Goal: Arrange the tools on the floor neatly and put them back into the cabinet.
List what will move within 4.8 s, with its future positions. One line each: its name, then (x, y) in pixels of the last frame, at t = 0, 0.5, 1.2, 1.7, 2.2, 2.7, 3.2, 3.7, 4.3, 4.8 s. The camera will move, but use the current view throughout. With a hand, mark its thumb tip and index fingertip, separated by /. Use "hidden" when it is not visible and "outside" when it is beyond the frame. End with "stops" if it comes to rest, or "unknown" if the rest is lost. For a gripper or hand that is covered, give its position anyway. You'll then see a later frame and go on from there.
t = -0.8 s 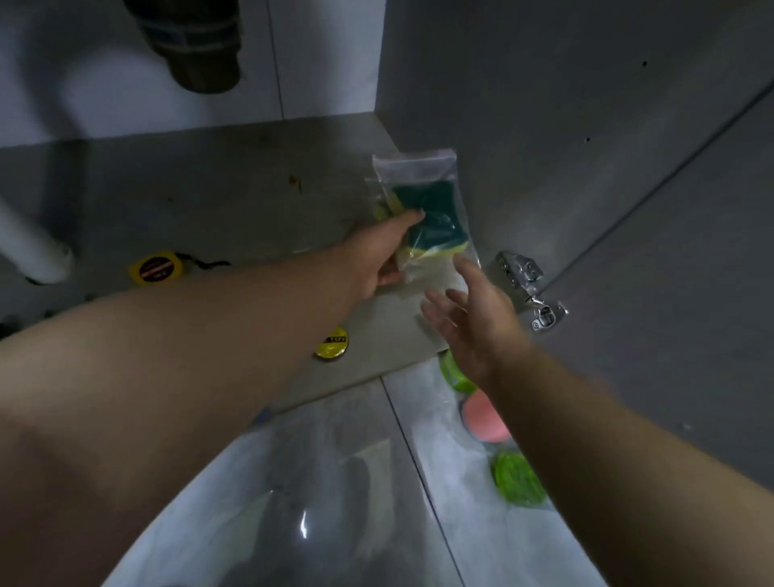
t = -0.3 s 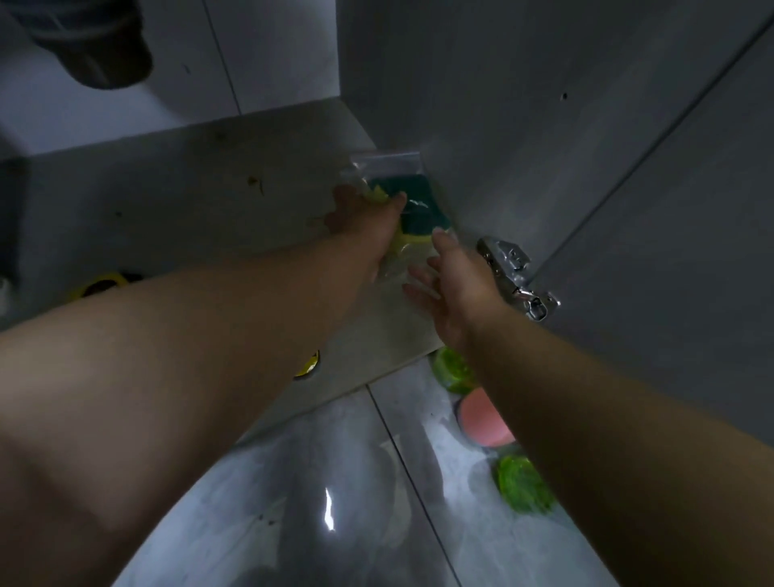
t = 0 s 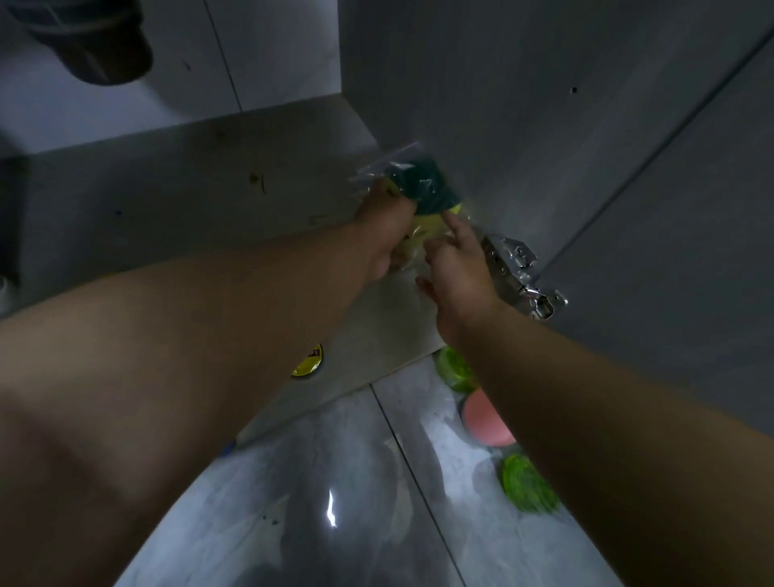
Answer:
clear plastic bottle with blue cap: (528, 483) (528, 483) (568, 530) (446, 468) (332, 233) (327, 207) stops
pink spray bottle: (485, 419) (485, 419) (485, 419) (485, 419) (496, 457) (403, 275) (407, 280) (363, 307) stops
green soap bottle with white pump: (453, 369) (453, 369) (453, 369) (453, 369) (453, 369) (453, 369) (453, 369) (458, 368) (398, 329) (372, 291)
left hand: (419, 200)/(428, 193) (395, 240)/(396, 234) (450, 461)/(471, 456) (490, 527)/(468, 412) (378, 260)/(328, 203) (352, 234)/(313, 192) (324, 266)/(276, 231) (360, 362)/(379, 341) (420, 381)/(391, 299) (393, 329)/(356, 276)
right hand: (430, 247)/(442, 212) (461, 314)/(437, 312) (621, 526)/(597, 482) (527, 373)/(515, 381) (512, 399)/(545, 405) (459, 191)/(472, 190) (493, 219)/(522, 162) (493, 352)/(485, 332) (412, 232)/(422, 261) (380, 286)/(394, 256)

